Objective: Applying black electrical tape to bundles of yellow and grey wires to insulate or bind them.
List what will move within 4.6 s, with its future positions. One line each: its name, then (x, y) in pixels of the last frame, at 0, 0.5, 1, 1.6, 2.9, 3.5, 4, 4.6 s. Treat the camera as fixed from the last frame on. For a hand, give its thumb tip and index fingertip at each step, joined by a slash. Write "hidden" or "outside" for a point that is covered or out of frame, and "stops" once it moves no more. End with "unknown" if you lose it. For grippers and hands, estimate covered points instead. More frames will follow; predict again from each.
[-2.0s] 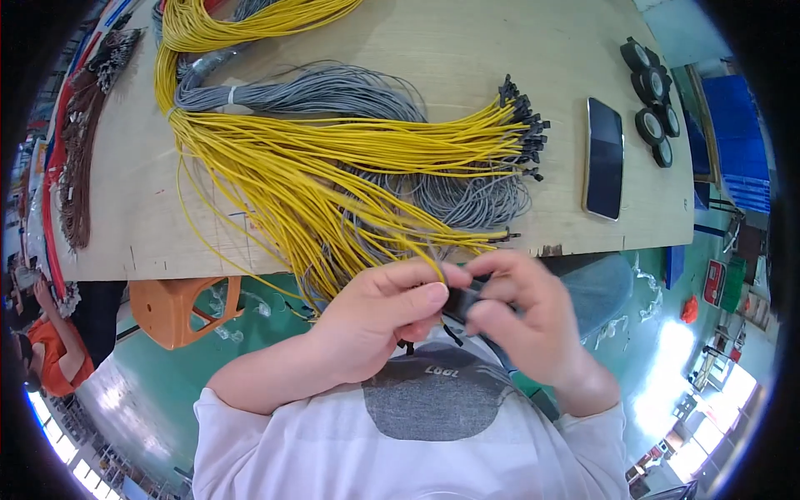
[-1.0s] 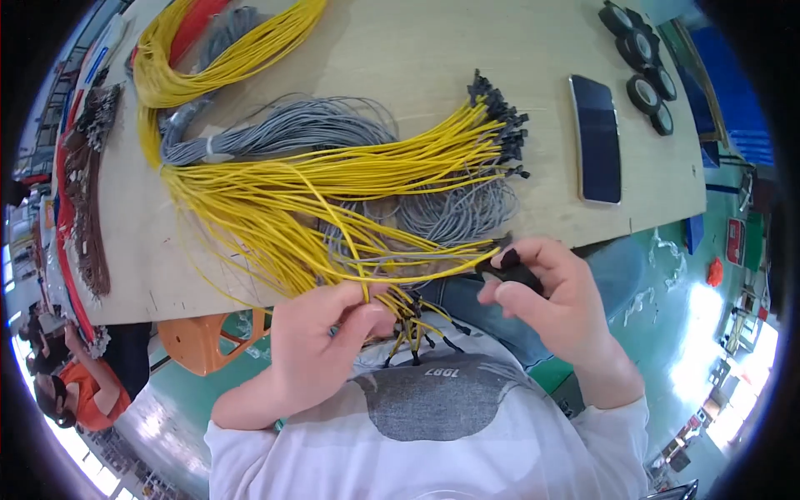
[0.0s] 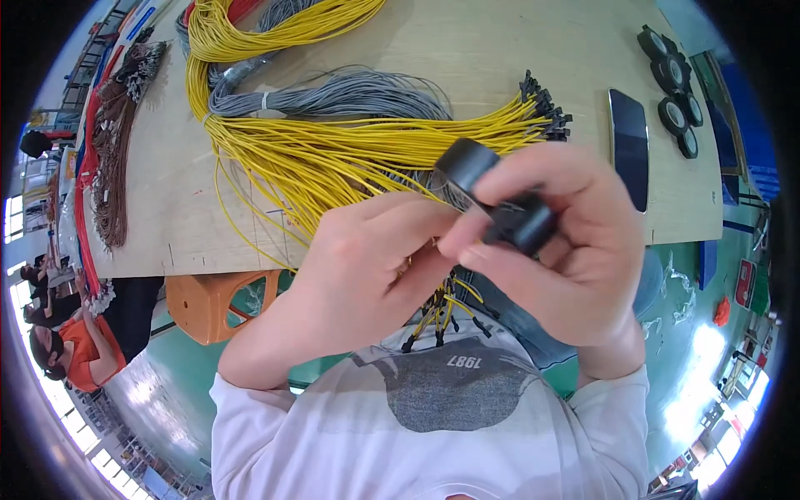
black electrical tape roll: (496, 197) (435, 203) (440, 206) (447, 203) (446, 308) (434, 297) (401, 280) (373, 227)
yellow and grey wire pair: (446, 237) (394, 246) (395, 250) (398, 244) (420, 259) (427, 265) (405, 257) (400, 265)
left hand: (440, 254)/(457, 230) (348, 257)/(348, 233) (322, 232)/(397, 210) (366, 256)/(347, 184) (406, 265)/(403, 262) (421, 278)/(419, 271) (380, 271)/(369, 271) (390, 279)/(390, 272)
right hand: (470, 259)/(492, 181) (426, 256)/(404, 215) (436, 250)/(413, 218) (437, 239)/(425, 199) (452, 286)/(430, 269) (432, 272)/(422, 245) (427, 262)/(415, 241) (420, 268)/(408, 240)

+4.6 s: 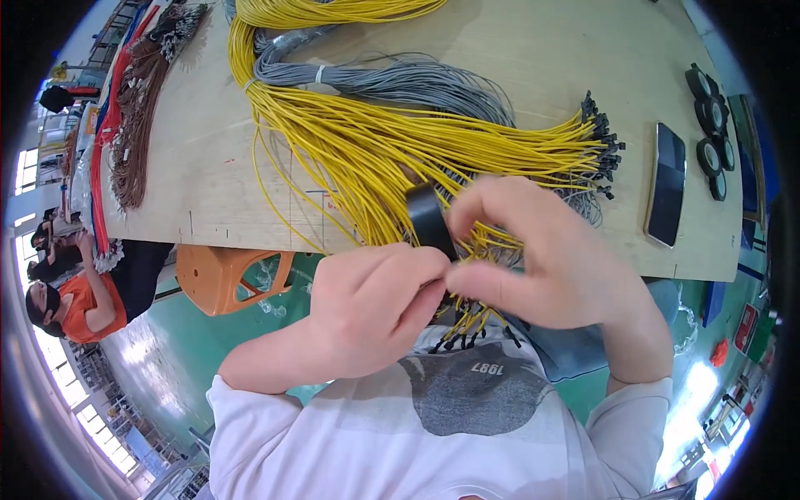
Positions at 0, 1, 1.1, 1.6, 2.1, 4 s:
black electrical tape roll: (430, 222) hidden hidden hidden (591, 260) (622, 243)
yellow and grey wire pair: (452, 265) (455, 246) (453, 248) (420, 255) hidden hidden
left hand: (438, 278)/(443, 272) (475, 253)/(470, 252) (472, 256)/(465, 254) (400, 282)/(397, 275) (366, 326)/(378, 261) (534, 220)/(541, 210)
right hand: (472, 271)/(466, 242) (481, 280)/(478, 272) (478, 280)/(473, 283) (599, 324)/(586, 334) (568, 283)/(578, 264) (592, 249)/(606, 249)

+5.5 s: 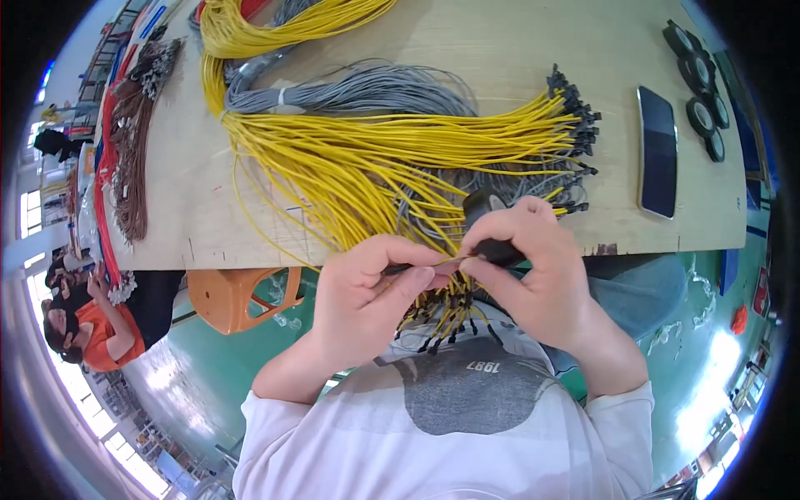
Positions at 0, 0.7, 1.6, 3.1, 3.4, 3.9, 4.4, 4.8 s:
black electrical tape roll: (492, 229) (485, 226) (491, 241) (464, 320) (457, 310) (443, 292) (422, 281) (423, 267)
yellow and grey wire pair: (448, 261) (438, 257) (438, 266) (457, 268) (449, 259) (442, 253) (425, 245) (421, 238)
left hand: (426, 271)/(439, 257) (399, 236)/(437, 209) (399, 259)/(417, 225) (440, 271)/(449, 271) (434, 269)/(444, 269) (412, 260)/(413, 265) (408, 261)/(402, 270) (409, 261)/(393, 262)
right hand: (479, 271)/(475, 249) (474, 258)/(469, 246) (477, 277)/(468, 267) (475, 280)/(444, 262) (465, 265)/(439, 239) (460, 269)/(470, 245) (454, 276)/(445, 253) (445, 257)/(445, 245)

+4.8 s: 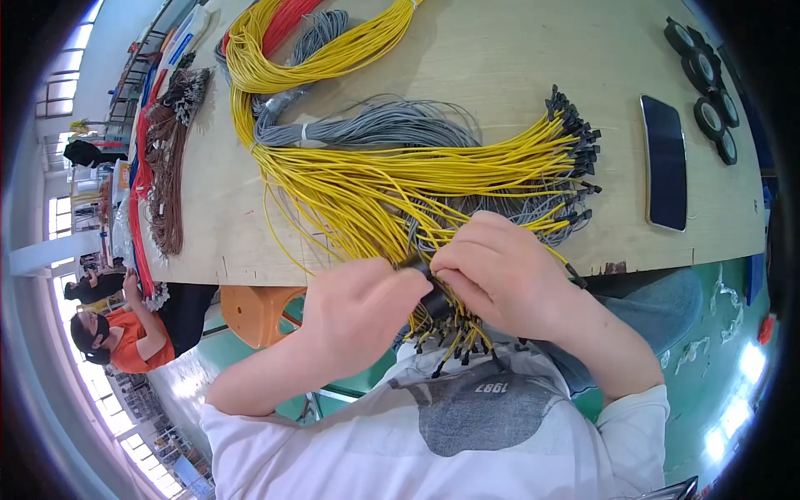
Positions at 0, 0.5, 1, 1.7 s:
black electrical tape roll: (429, 287) hidden hidden (494, 312)
yellow and grey wire pair: (428, 261) hidden hidden (450, 324)
left hand: (416, 282)/(402, 283) (420, 307)/(425, 294) (412, 321)/(413, 314) (449, 333)/(460, 312)
right hand: (450, 278)/(449, 267) (409, 237)/(415, 245) (408, 265)/(412, 255) (502, 345)/(509, 321)

